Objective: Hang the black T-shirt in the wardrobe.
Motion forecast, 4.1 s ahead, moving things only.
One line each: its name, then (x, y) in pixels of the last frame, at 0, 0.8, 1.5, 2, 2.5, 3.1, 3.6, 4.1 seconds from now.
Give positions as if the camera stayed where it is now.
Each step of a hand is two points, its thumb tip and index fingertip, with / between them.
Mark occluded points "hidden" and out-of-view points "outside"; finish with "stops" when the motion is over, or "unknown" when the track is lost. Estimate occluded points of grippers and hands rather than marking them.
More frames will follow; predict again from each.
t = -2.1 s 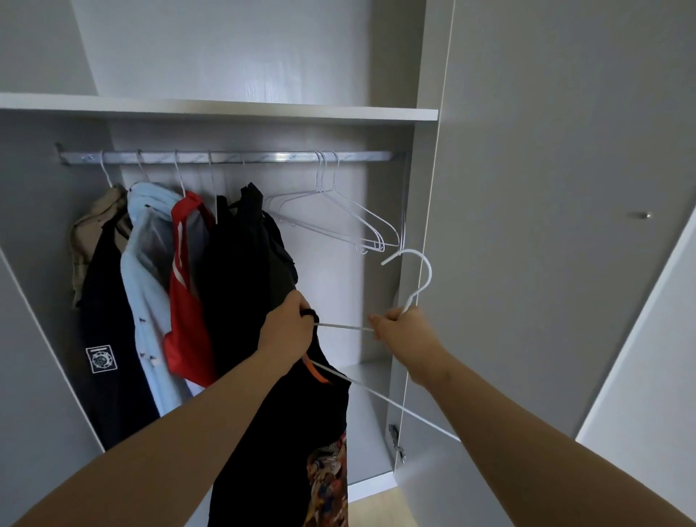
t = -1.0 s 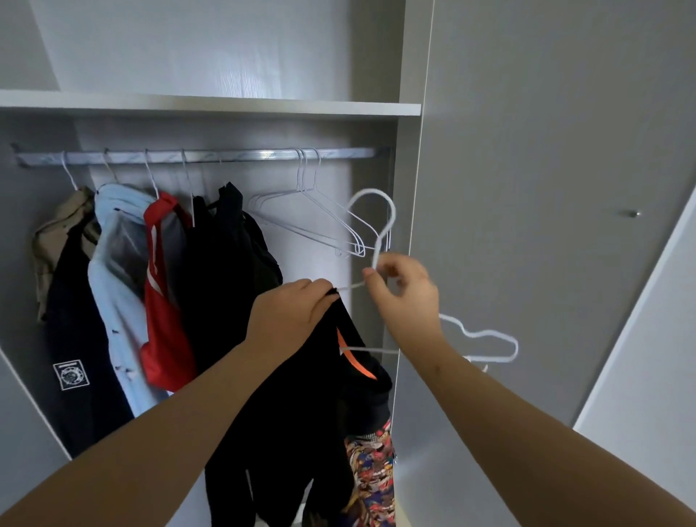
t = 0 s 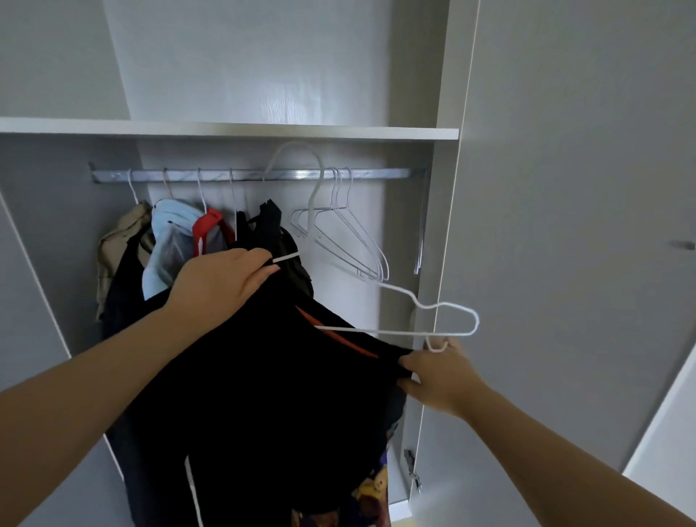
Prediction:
black T-shirt with bear-print sleeve: (277, 413) (278, 416) (280, 441) (304, 449) (320, 437) (316, 436) (298, 406) (272, 415)
white wire hanger: (321, 277) (245, 273) (311, 302) (318, 307) (350, 297) (341, 290) (293, 246) (269, 250)
left hand: (282, 265)/(267, 258) (212, 282)/(202, 288) (282, 298)/(270, 299) (287, 308)/(288, 302) (274, 317)/(265, 328) (309, 292)/(292, 308) (259, 256)/(264, 262) (234, 261)/(232, 273)
right hand: (395, 370)/(398, 363) (382, 324)/(412, 275) (347, 350)/(359, 349) (369, 314)/(389, 324) (406, 314)/(420, 322) (402, 319)/(419, 313) (451, 315)/(447, 306) (465, 302)/(451, 296)

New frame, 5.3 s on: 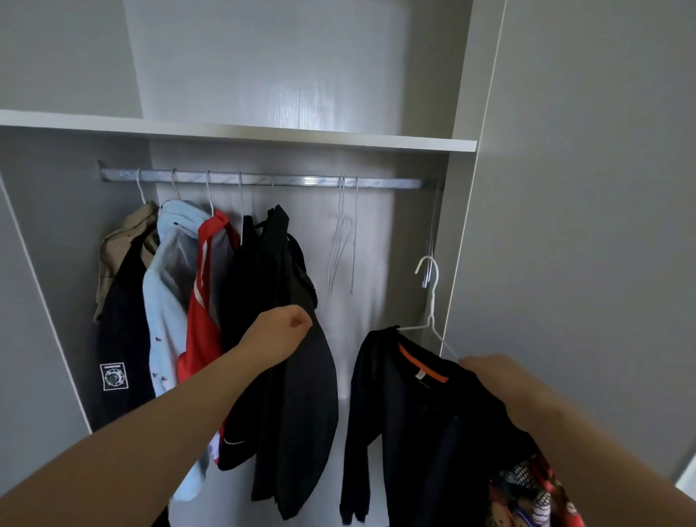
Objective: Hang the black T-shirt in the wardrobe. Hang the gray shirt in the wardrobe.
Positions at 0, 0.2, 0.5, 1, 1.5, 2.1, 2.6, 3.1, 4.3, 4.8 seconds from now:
black T-shirt with bear-print sleeve: (440, 446) (412, 403) (341, 340) (283, 290) (283, 262) (282, 279) (277, 303) (297, 339) outside hidden
white wire hanger: (431, 328) (403, 315) (347, 294) (314, 256) (306, 205) (298, 219) (295, 220) (295, 220) hidden hidden
left hand: (305, 319)/(314, 324) (301, 304)/(310, 306) (298, 274)/(306, 266) (281, 260)/(278, 262) (280, 253)/(284, 236) (277, 250)/(279, 245) (281, 283)/(283, 275) (289, 380)/(296, 377) unknown
right hand: (457, 369)/(460, 382) (419, 353)/(419, 365) (354, 318)/(358, 328) (312, 269)/(312, 277) (302, 221)/(300, 222) (293, 234)/(299, 242) (291, 259)/(292, 252) (318, 377)/(314, 385) unknown

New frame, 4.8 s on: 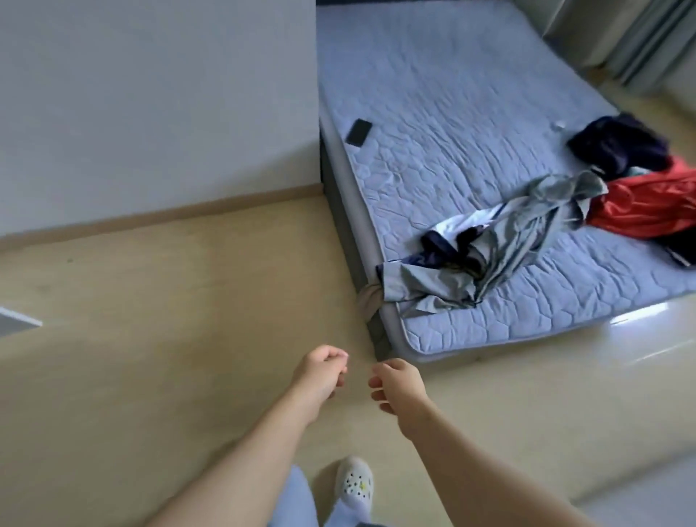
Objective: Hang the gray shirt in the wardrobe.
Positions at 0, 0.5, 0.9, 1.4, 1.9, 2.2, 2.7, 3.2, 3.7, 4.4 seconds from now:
gray button-up shirt: (517, 239) (517, 239) (517, 239) (517, 239) (527, 237) (532, 244) (528, 244) (529, 244) (515, 244) (513, 252)
left hand: (341, 357)/(349, 358) (438, 284)/(446, 286) (476, 247)/(482, 250) (520, 243)/(528, 243) (511, 247)/(508, 235) (510, 264)/(514, 266) (536, 264)/(512, 251) (519, 238)/(525, 233) (496, 253)/(496, 259) (457, 265)/(463, 268)
right hand: (377, 370)/(371, 373) (475, 305)/(470, 305) (516, 271)/(513, 270) (565, 258)/(561, 260) (562, 275)/(560, 274) (554, 256)/(550, 264) (540, 259)/(541, 255) (545, 256)/(541, 254) (522, 242)/(507, 237) (502, 270)/(509, 263)

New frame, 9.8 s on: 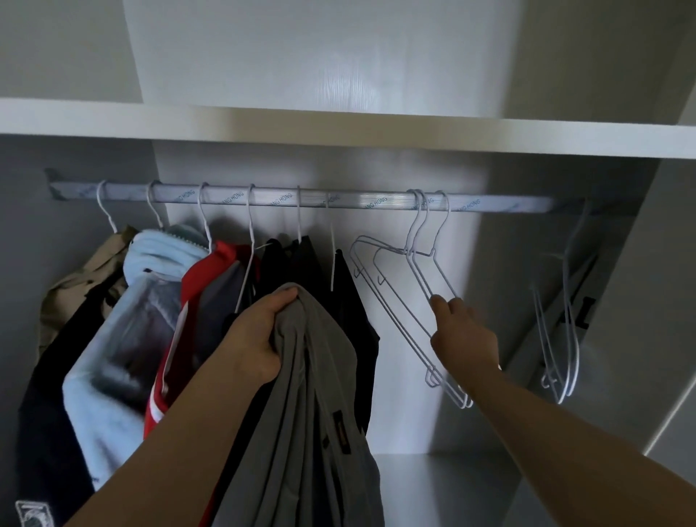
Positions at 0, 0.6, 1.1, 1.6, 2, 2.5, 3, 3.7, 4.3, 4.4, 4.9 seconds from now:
gray button-up shirt: (304, 424) (315, 418) (278, 491) outside hidden hidden hidden hidden hidden hidden hidden
white wire hanger: (411, 288) (395, 282) (390, 346) (419, 435) outside hidden hidden hidden hidden hidden hidden
left hand: (300, 291)/(315, 298) (307, 288)/(321, 301) (274, 315)/(292, 329) (262, 400)/(286, 420) outside unknown
right hand: (450, 329)/(436, 296) (410, 289)/(410, 299) (378, 382)/(406, 403) outside unknown

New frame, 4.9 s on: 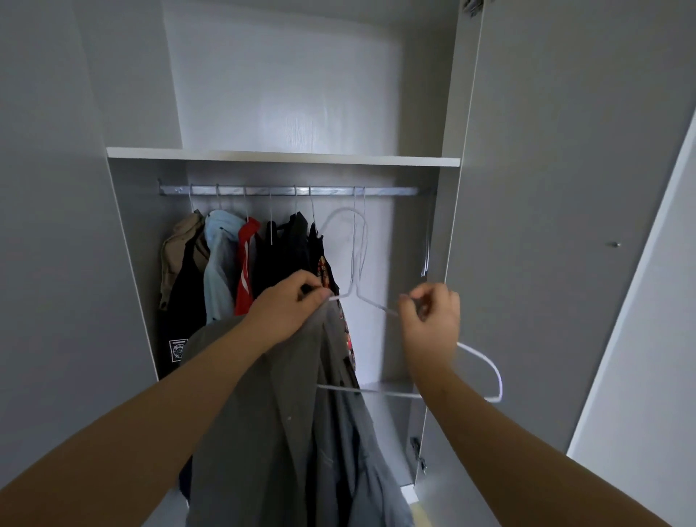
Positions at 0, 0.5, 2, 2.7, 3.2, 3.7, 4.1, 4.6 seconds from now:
gray button-up shirt: (294, 424) (269, 380) (275, 399) (274, 397) (298, 392) (311, 400) (313, 410) (316, 409)
white wire hanger: (357, 321) (325, 250) (260, 292) (284, 295) (300, 286) (319, 300) (342, 323) (338, 312)
left hand: (329, 286)/(326, 286) (290, 231)/(295, 240) (228, 271)/(229, 274) (258, 280)/(246, 275) (270, 282)/(262, 279) (289, 296)/(281, 296) (274, 310)/(282, 310) (314, 302)/(312, 297)
right hand: (404, 296)/(409, 297) (347, 364)/(341, 361) (381, 353)/(388, 364) (342, 329)/(346, 331) (379, 304)/(384, 307) (341, 280)/(358, 288) (358, 308)/(382, 334) (357, 293)/(374, 318)

